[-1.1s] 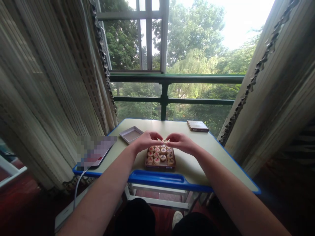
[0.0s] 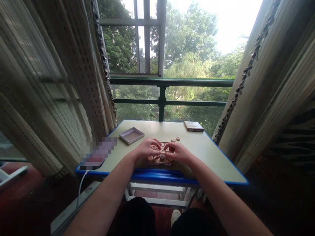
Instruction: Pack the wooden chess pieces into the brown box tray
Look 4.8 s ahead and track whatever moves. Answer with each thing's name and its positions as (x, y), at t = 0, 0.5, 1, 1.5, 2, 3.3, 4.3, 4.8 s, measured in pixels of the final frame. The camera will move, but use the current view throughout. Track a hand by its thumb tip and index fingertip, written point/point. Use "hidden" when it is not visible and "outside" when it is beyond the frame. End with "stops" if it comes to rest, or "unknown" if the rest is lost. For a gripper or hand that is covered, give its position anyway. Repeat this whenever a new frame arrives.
left hand: (162, 153)/(161, 151) (162, 155)/(161, 153) (160, 150)/(161, 153) (158, 149)/(161, 152) (154, 151)/(156, 156) (152, 147)/(156, 151) (154, 146)/(157, 150) (153, 143)/(157, 146)
right hand: (164, 153)/(164, 152) (163, 155)/(163, 153) (164, 156)/(164, 154) (166, 154)/(164, 154) (163, 158)/(158, 160) (166, 152)/(162, 153) (171, 144)/(169, 145) (173, 142)/(171, 143)

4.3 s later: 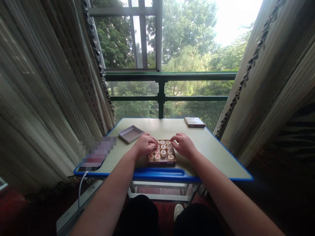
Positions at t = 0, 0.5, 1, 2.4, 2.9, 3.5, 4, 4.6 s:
round wooden chess piece: hidden hidden (174, 139) (165, 146) (166, 147) (163, 151) stops
left hand: (154, 145)/(158, 149) (153, 141)/(157, 144) (154, 141)/(157, 143) (164, 150)/(164, 146) (165, 151)/(164, 145) (159, 153)/(163, 150) (157, 156)/(163, 157) (158, 157)/(163, 159)
right hand: (172, 141)/(170, 142) (174, 139)/(172, 141) (175, 138)/(174, 136) (167, 151)/(166, 146) (168, 150)/(168, 147) (166, 156)/(165, 152) (165, 160)/(163, 155) (166, 160)/(163, 159)

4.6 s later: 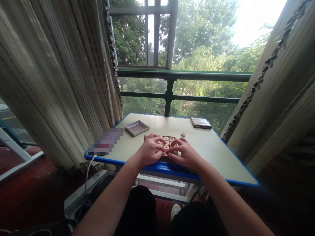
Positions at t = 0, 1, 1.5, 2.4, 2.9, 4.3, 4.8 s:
round wooden chess piece: (166, 148) hidden hidden (175, 153) stops
left hand: (161, 151)/(167, 153) (163, 152)/(166, 154) (163, 151)/(166, 153) (167, 153)/(169, 153) (150, 137)/(154, 134) (158, 145)/(161, 149) (162, 144)/(164, 143)
right hand: (169, 155)/(166, 153) (168, 159)/(167, 155) (170, 157)/(168, 153) (184, 147)/(182, 150) (185, 139)/(183, 133) (182, 140)/(182, 139) (177, 141)/(178, 135)

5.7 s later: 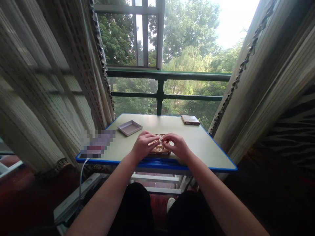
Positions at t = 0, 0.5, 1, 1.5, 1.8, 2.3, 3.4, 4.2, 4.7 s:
round wooden chess piece: (161, 140) (161, 144) (160, 147) hidden hidden hidden (147, 126) stops
left hand: (159, 143)/(161, 138) (160, 146)/(161, 140) (157, 147)/(160, 144) (154, 147)/(158, 150) (154, 147)/(158, 150) (154, 147)/(158, 149) (130, 127)/(128, 135) (131, 130)/(133, 131) (132, 131)/(134, 132)
right hand: (162, 143)/(162, 140) (162, 146)/(161, 142) (162, 149)/(162, 145) (161, 151)/(161, 147) (161, 150)/(161, 147) (161, 150)/(160, 149) (164, 142)/(164, 145) (163, 140)/(163, 143) (162, 153)/(165, 129)

